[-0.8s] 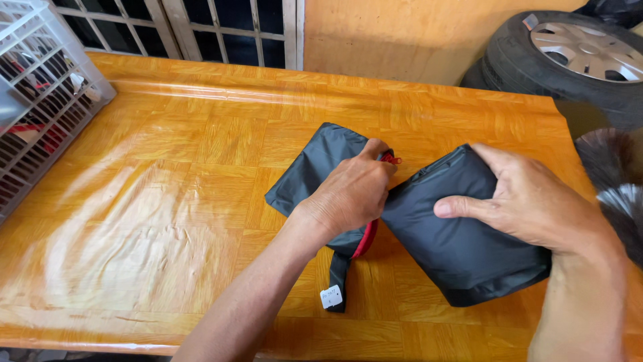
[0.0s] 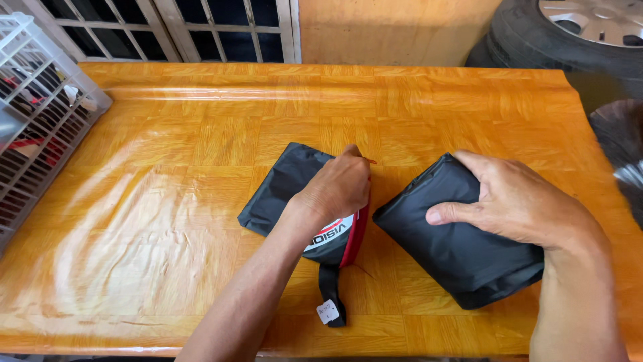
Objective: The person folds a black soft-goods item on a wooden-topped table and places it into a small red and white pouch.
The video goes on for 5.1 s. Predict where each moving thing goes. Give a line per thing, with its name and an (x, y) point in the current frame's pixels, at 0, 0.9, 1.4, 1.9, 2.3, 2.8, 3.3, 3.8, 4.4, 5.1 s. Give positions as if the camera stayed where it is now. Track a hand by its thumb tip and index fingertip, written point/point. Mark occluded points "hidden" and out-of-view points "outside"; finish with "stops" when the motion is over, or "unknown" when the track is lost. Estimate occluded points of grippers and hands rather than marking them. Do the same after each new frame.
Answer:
black pouch with red zipper and white logo: (301, 203) (344, 164) (334, 151) (334, 145) (333, 139) (365, 138) (392, 94) (416, 123) (400, 176) (391, 162)
folded black fabric item: (457, 233) (467, 208) (443, 228) (434, 234) (424, 237) (434, 241) (397, 214) (406, 234) (384, 243) (385, 217)
left hand: (357, 180)/(356, 193) (379, 173)/(392, 161) (377, 173)/(393, 161) (369, 171)/(384, 167) (357, 174)/(381, 163) (432, 196)/(420, 170) (385, 178)/(370, 134) (395, 208)/(383, 146) (391, 239)/(387, 182) (389, 178)/(334, 136)
right hand: (424, 220)/(463, 200) (432, 188)/(465, 139) (400, 218)/(416, 170) (382, 216)/(397, 169) (383, 203)/(406, 166) (425, 194)/(445, 171) (437, 164)/(447, 150) (453, 196)/(484, 115) (413, 229)/(417, 199) (415, 199)/(461, 147)

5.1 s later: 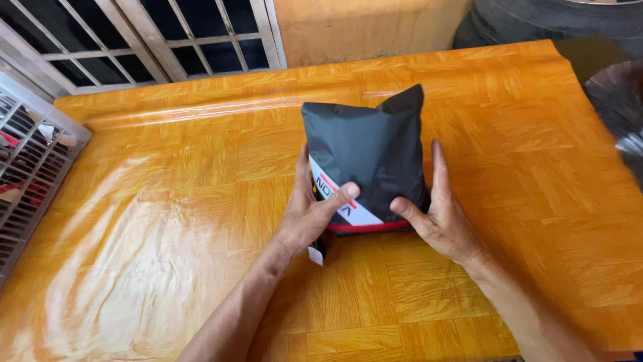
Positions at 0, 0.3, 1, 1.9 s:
black pouch with red zipper and white logo: (366, 166) (358, 167) (362, 165) (347, 156)
left hand: (361, 185)/(306, 145) (363, 222)/(341, 146) (356, 221)/(360, 173) (349, 205)/(346, 169)
right hand: (395, 202)/(438, 141) (380, 220)/(396, 159) (392, 208)/(401, 196) (353, 153)/(375, 123)

